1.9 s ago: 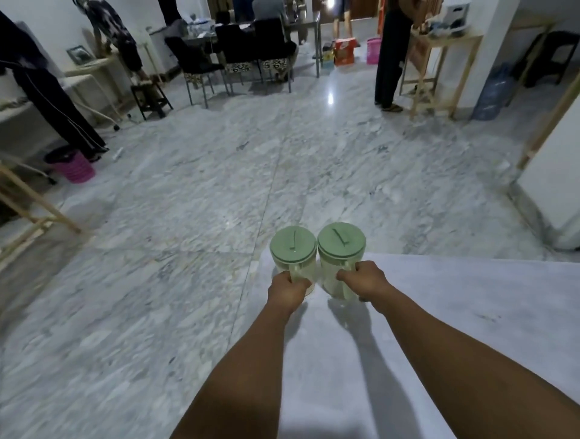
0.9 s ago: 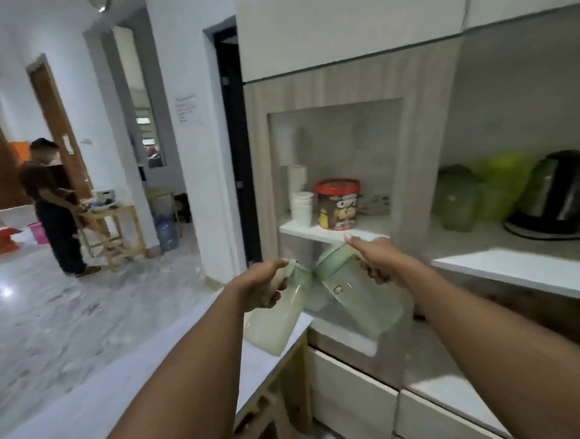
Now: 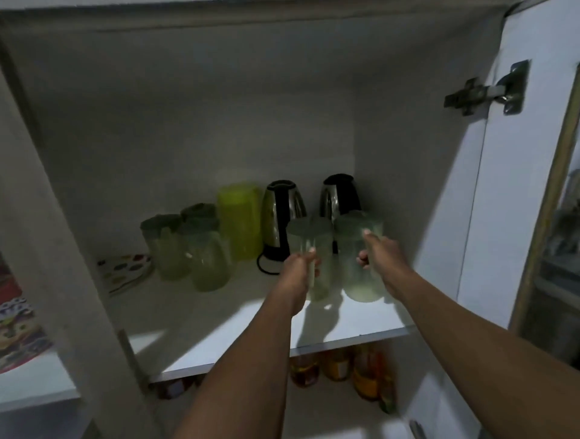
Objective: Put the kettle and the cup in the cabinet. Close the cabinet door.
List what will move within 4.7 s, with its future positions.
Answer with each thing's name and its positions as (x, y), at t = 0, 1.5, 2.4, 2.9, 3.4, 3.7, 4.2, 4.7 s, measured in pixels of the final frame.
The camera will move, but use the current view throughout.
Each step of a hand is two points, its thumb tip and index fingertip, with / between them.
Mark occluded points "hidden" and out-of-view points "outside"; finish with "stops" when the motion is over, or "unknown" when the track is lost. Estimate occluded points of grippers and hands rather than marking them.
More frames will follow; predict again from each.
translucent pitcher with green lid: (311, 256) (242, 255) (242, 262) (242, 262) (242, 262) (242, 262) hidden hidden
translucent pitcher with green lid: (360, 256) (286, 252) (288, 258) stops
wood-framed glass cabinet door: (535, 226) (535, 226) (535, 226) (535, 226) outside outside (390, 357) (320, 276)
left hand: (314, 252)/(318, 255) (244, 247)/(247, 259) (254, 289)/(230, 281) outside unknown
right hand: (366, 230)/(362, 245) (279, 244)/(277, 255) (323, 276)/(336, 285) unknown

